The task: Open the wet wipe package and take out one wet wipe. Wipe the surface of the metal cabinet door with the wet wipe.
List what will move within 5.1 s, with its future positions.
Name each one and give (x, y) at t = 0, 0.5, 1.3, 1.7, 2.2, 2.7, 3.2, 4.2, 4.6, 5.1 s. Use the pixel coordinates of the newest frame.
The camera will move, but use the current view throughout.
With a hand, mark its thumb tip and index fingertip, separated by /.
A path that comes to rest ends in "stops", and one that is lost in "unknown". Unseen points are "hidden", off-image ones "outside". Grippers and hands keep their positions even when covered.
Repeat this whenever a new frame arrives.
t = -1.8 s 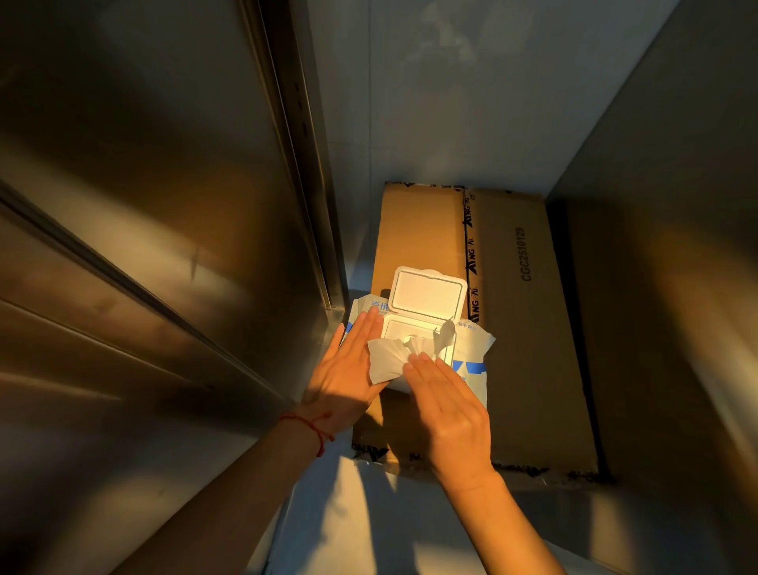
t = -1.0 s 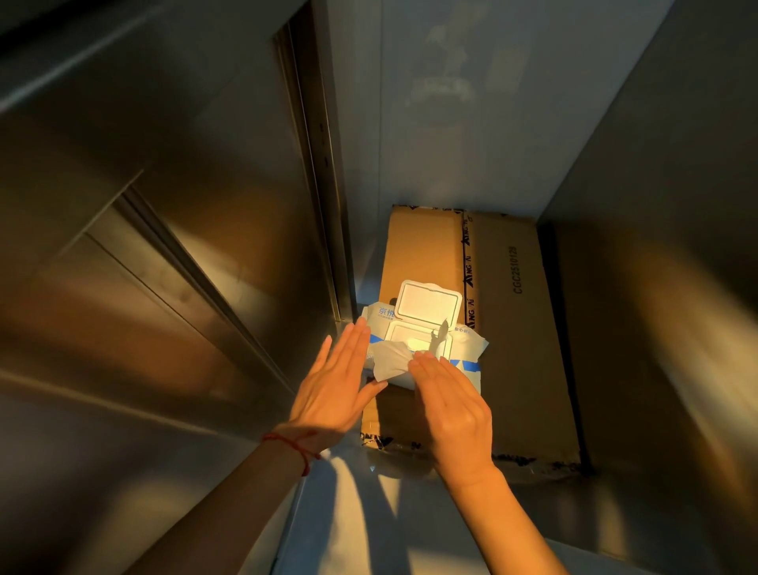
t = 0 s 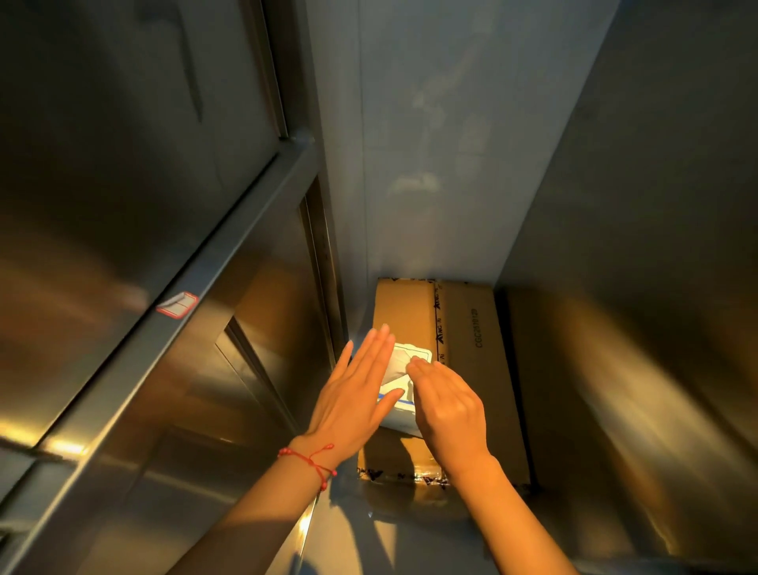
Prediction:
white wet wipe: (399, 369) (429, 371) (540, 445) (623, 544) outside hidden hidden hidden hidden hidden
left hand: (407, 384)/(393, 330) (426, 377)/(424, 341) (487, 452)/(512, 401) (569, 528)/(592, 486) outside unknown
right hand: (413, 380)/(411, 365) (444, 371)/(432, 360) (575, 472)/(539, 435) outside/(632, 519) outside unknown

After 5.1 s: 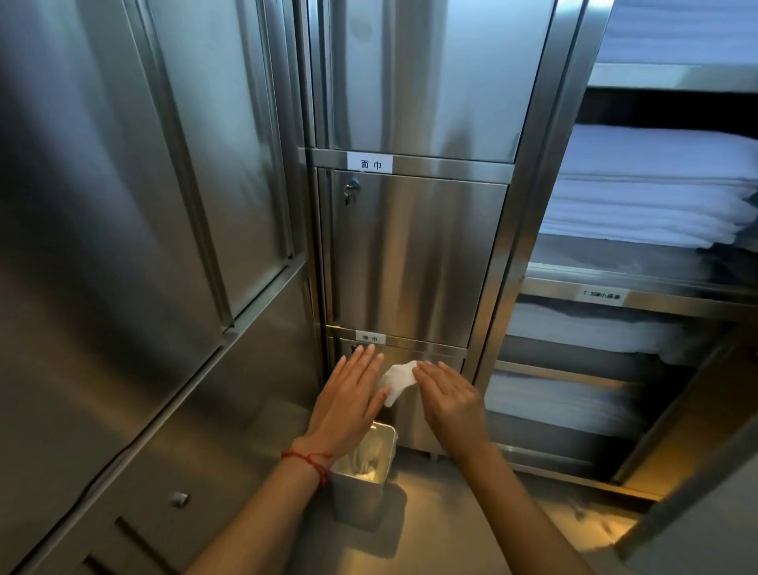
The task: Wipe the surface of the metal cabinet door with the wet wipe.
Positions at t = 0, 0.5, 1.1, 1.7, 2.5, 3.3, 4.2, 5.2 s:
white wet wipe: (398, 379) (402, 312) (390, 256) (358, 203) (352, 166) (349, 156) (342, 143) (331, 79)
left hand: (390, 380)/(378, 353) (401, 310)/(387, 288) (391, 244)/(377, 232) (357, 196)/(347, 185) (351, 161)/(343, 151) (346, 166)/(347, 140) (337, 155)/(338, 136) (323, 100)/(326, 76)
right hand: (415, 403)/(414, 373) (414, 328)/(415, 304) (400, 268)/(400, 248) (369, 198)/(368, 195) (363, 161)/(360, 155) (352, 152)/(352, 140) (348, 136)/(345, 130) (352, 86)/(346, 70)

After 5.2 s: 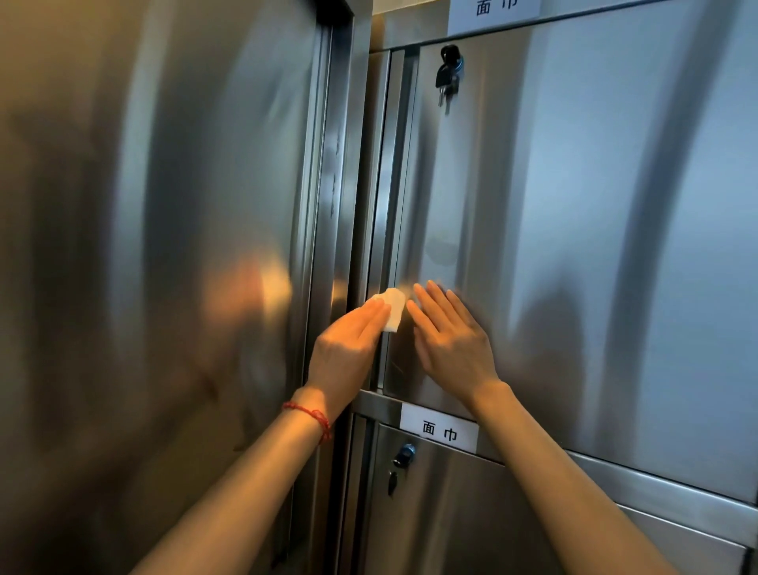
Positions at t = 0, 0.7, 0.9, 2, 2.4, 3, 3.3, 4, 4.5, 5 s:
white wet wipe: (390, 308) (400, 246) (398, 227) (390, 204) (389, 211) (388, 206) (387, 197) (388, 197) (387, 188) (387, 180)
left hand: (374, 333)/(381, 304) (392, 263)/(399, 244) (388, 241)/(399, 226) (390, 243)/(396, 214) (384, 256)/(392, 223) (378, 248)/(395, 210) (391, 231)/(409, 204) (391, 226)/(399, 200) (391, 217)/(403, 190) (391, 207)/(403, 184)
right hand: (421, 319)/(414, 296) (433, 270)/(433, 240) (436, 260)/(437, 229) (437, 246)/(438, 222) stops

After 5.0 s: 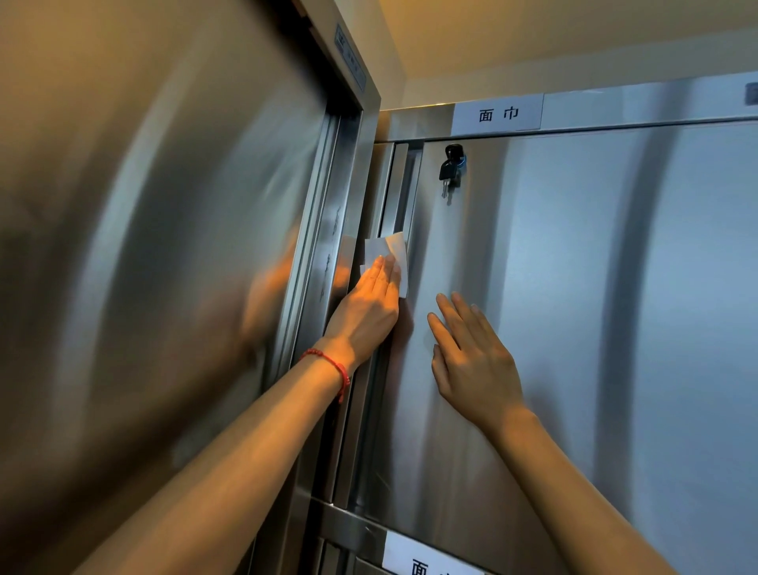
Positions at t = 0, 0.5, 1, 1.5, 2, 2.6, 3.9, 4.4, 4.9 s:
white wet wipe: (385, 263) (386, 259) (387, 254) (389, 244) stops
left hand: (388, 292)/(401, 268) (384, 287)/(398, 265) (393, 285)/(408, 247) (393, 272)/(407, 240) (392, 268)/(407, 234) (390, 270)/(406, 238) (384, 274)/(397, 244) (373, 291)/(382, 266) (384, 271)/(398, 240)

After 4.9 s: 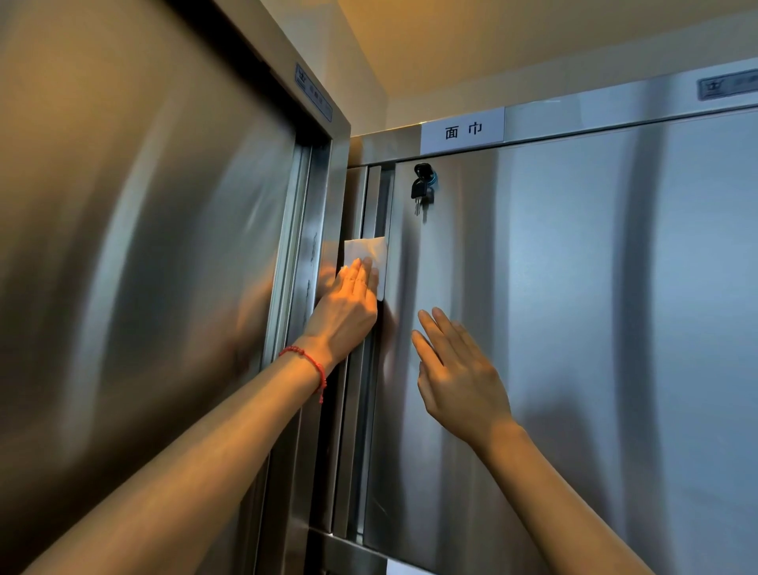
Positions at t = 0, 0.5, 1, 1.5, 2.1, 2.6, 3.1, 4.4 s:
white wet wipe: (365, 266) (364, 266) (366, 243) stops
left hand: (366, 291)/(377, 260) (362, 297)/(372, 266) (368, 267)/(376, 237) (368, 269)/(376, 241) (367, 277)/(378, 244) (366, 269)/(378, 238) (367, 268)/(380, 236) (365, 274)/(378, 242)

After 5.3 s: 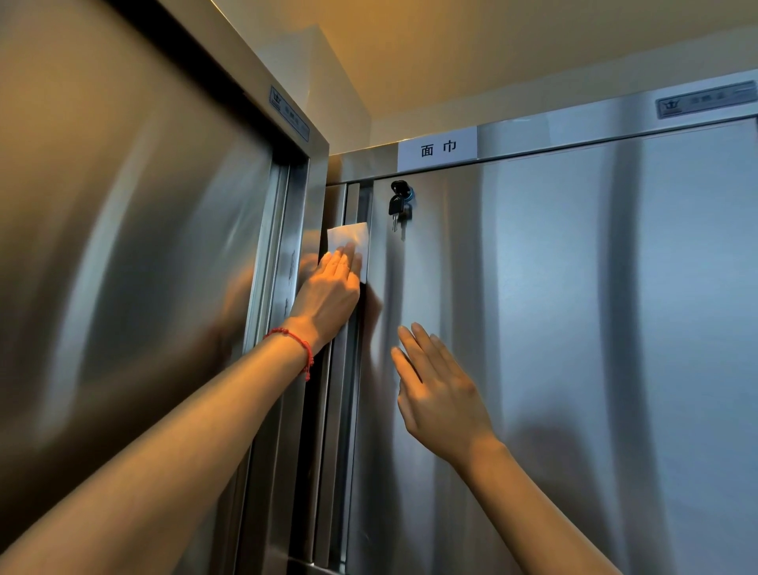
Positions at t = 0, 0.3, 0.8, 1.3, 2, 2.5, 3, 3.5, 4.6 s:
white wet wipe: (347, 250) (348, 238) (348, 241) (347, 242) (348, 248) (348, 252) (350, 226) (351, 216) (351, 207)
left hand: (347, 275)/(361, 244) (348, 262)/(360, 232) (350, 266)/(361, 236) (346, 271)/(358, 241) (345, 273)/(359, 239) (346, 277)/(360, 243) (346, 249)/(362, 211) (349, 243)/(363, 204) (350, 234)/(363, 196)

